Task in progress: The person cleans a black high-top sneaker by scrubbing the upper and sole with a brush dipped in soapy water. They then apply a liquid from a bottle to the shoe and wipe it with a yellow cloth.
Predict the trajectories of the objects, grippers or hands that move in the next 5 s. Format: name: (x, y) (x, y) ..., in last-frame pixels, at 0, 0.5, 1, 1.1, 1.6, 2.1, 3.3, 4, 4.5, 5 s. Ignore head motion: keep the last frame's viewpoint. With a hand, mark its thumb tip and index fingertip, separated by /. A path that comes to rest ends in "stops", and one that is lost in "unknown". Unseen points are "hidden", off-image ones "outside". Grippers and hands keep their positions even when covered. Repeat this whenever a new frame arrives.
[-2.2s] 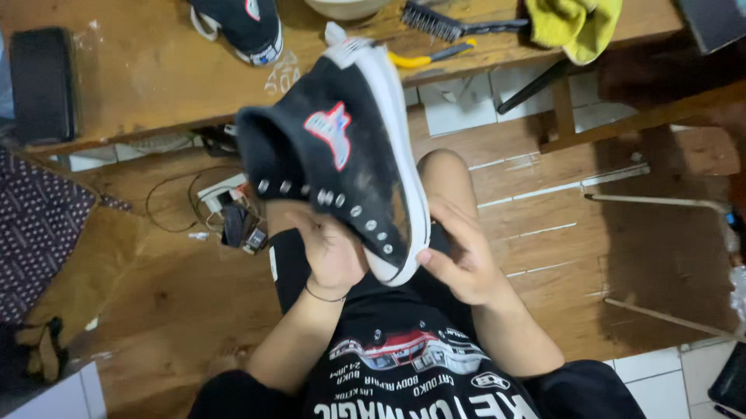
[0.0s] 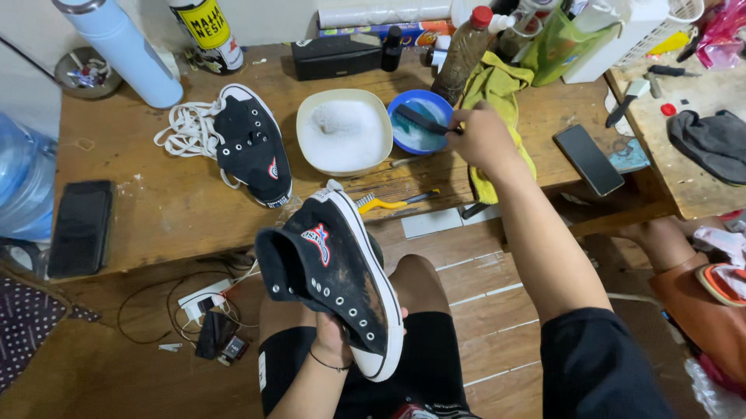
black scrubbing brush: (434, 123) (434, 119) (444, 107) (444, 120) (447, 115) (458, 160) (404, 290) (404, 288) (398, 313) (408, 290)
right hand: (448, 136)/(450, 128) (450, 133)/(453, 128) (461, 126)/(466, 125) (460, 137)/(466, 132) (455, 127)/(468, 129) (465, 160)/(469, 153) (406, 320)/(406, 266) (401, 323)/(400, 268) (397, 351)/(404, 291) (404, 324)/(413, 273)

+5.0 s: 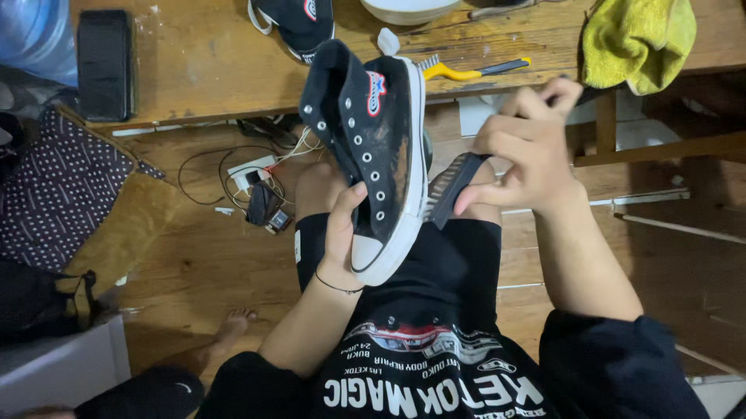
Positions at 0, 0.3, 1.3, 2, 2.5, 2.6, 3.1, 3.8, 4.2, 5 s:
black high-top sneaker without laces: (375, 161) (370, 166) (392, 175) (400, 178) (412, 176) (417, 178) (421, 161) (413, 158) (417, 151) (394, 141)
black scrubbing brush: (472, 169) (456, 201) (504, 207) (514, 197) (496, 209) (485, 217) (508, 172) (486, 203) (509, 163) (470, 209)
left hand: (366, 185)/(397, 160) (362, 193)/(398, 159) (387, 225)/(391, 187) (396, 229)/(392, 177) (401, 225)/(402, 174) (402, 225)/(404, 169) (408, 216)/(409, 166) (403, 206)/(403, 156) (405, 198)/(397, 142) (389, 184)/(381, 138)
right hand: (455, 213)/(478, 155) (445, 242)/(455, 183) (479, 265)/(529, 197) (481, 245)/(546, 192) (467, 267)/(524, 213) (465, 276)/(504, 214) (484, 237)/(536, 161) (469, 252)/(513, 181) (482, 219)/(527, 150) (453, 261)/(469, 195)

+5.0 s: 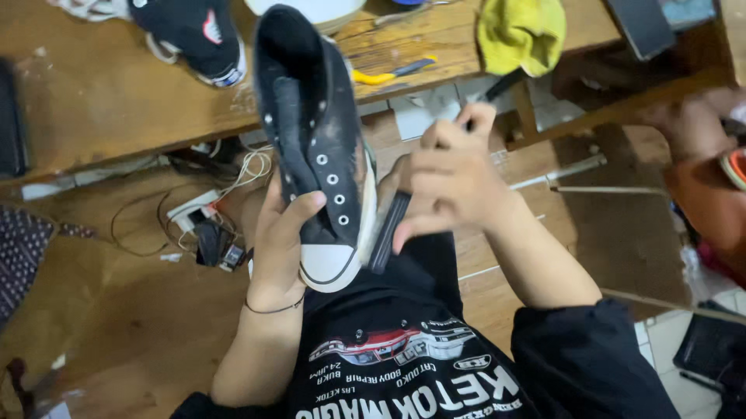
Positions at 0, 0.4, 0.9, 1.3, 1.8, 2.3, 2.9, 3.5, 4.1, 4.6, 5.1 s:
black high-top sneaker without laces: (321, 151) (307, 148) (301, 152) (297, 156) (315, 165) (329, 179) (332, 191) (323, 201) (323, 174) (324, 170) (319, 168)
black scrubbing brush: (402, 204) (403, 210) (395, 218) (391, 215) (406, 208) (423, 188) (396, 232) (386, 201) (365, 194) (369, 183) (373, 173)
left hand: (322, 194)/(308, 151) (319, 191)/(296, 148) (314, 198)/(294, 160) (311, 199)/(295, 166) (325, 207)/(319, 167) (334, 217)/(341, 167) (333, 224)/(341, 183) (324, 215)/(330, 210) (330, 181)/(336, 190) (332, 166)/(337, 179) (327, 165)/(335, 179)
right hand: (395, 256)/(399, 191) (385, 258)/(417, 198) (380, 270)/(406, 205) (371, 266)/(399, 200) (396, 253)/(415, 193) (414, 232)/(432, 174) (392, 281)/(395, 215) (371, 225)/(396, 188) (351, 216)/(368, 188) (354, 199)/(370, 178) (358, 177)/(372, 163)

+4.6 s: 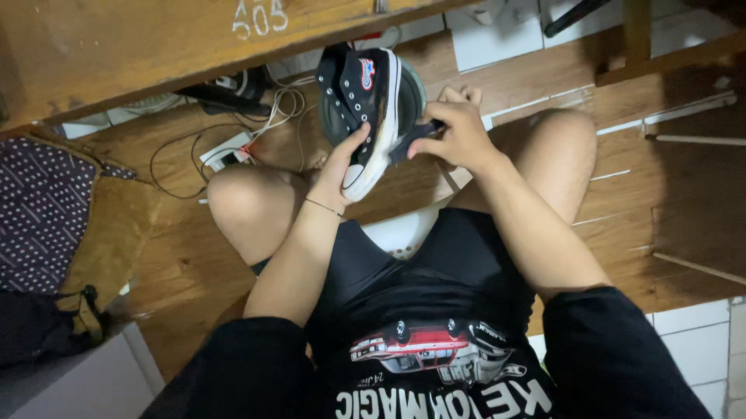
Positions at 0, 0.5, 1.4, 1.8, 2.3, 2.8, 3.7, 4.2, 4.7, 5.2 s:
black scrubbing brush: (422, 134) (427, 121) (433, 118) (423, 132) (419, 134) (416, 132) (423, 127) (406, 149) (401, 157) (406, 152)
left hand: (375, 111)/(381, 128) (370, 110)/(379, 128) (376, 116)/(384, 131) (379, 112)/(386, 128) (373, 115)/(382, 128) (366, 128)/(390, 147) (376, 109)/(387, 120) (374, 102)/(384, 122) (368, 118)/(381, 134) (377, 103)/(383, 127)
right hand: (403, 155)/(423, 127) (408, 126)/(427, 107) (413, 136)/(435, 111) (403, 159)/(421, 128) (396, 160)/(419, 127) (390, 170)/(397, 122) (401, 146)/(430, 122) (381, 181)/(412, 150) (375, 182)/(407, 149) (386, 176)/(413, 143)

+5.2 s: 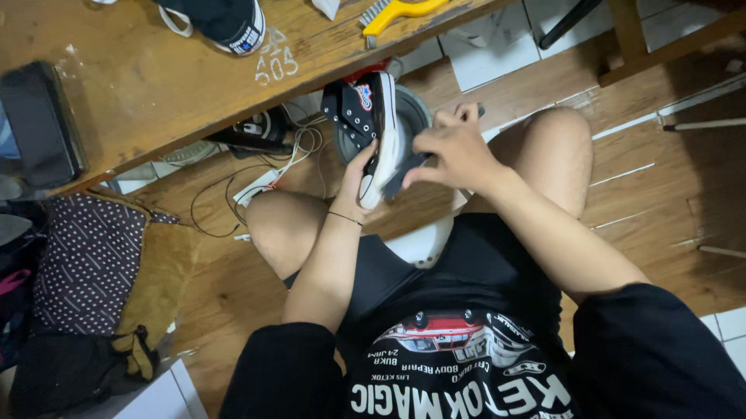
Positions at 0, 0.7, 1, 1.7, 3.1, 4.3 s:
black high-top sneaker without laces: (368, 132) (372, 130) (374, 131) (375, 135) (382, 139) (360, 175)
black scrubbing brush: (414, 163) (419, 150) (430, 139) (435, 130) (440, 135) outside
left hand: (383, 123)/(391, 145) (381, 140)/(386, 159) (383, 139)/(391, 165) (394, 137)/(396, 153) (395, 148)/(398, 157) (370, 191)/(372, 180)
right hand: (398, 187)/(420, 155) (404, 173)/(425, 142) (414, 160)/(434, 127) (418, 153)/(443, 120) (422, 150)/(447, 128) (506, 31)/outside

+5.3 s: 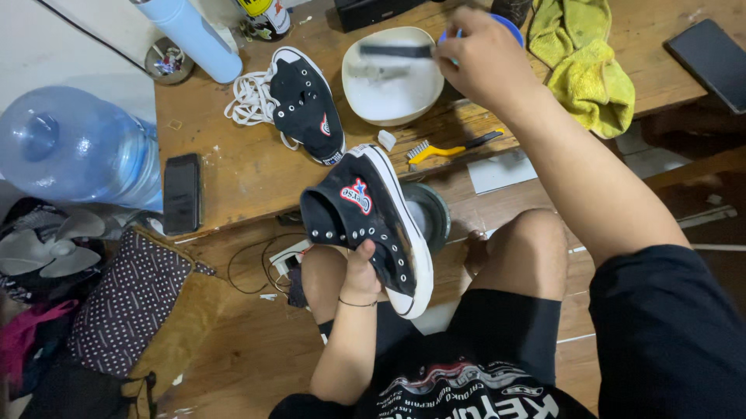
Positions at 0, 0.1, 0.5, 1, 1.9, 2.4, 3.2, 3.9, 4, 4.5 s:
black high-top sneaker without laces: (375, 227) (384, 225) (423, 220) (430, 218) (404, 251) (393, 271) (394, 274) (406, 270) (407, 274) (414, 271)
black scrubbing brush: (414, 51) (413, 51) (429, 70) (488, 50) (503, 50) (451, 172) (442, 196) (445, 222) (448, 226) (459, 198)
left hand: (372, 243)/(389, 215) (381, 243)/(403, 216) (414, 239)/(448, 195) (418, 236)/(436, 198) (396, 249)/(440, 252) (393, 266)/(424, 278) (404, 271)/(408, 251) (416, 263)/(423, 248) (422, 266)/(429, 249) (427, 264)/(432, 254)
right hand: (441, 51)/(439, 54) (441, 57)/(437, 57) (458, 75)/(463, 77) (518, 63)/(514, 61) (524, 64)/(527, 60) (443, 198)/(456, 153) (439, 240)/(453, 182) (447, 268)/(429, 212) (451, 278)/(455, 219) (460, 239)/(474, 189)

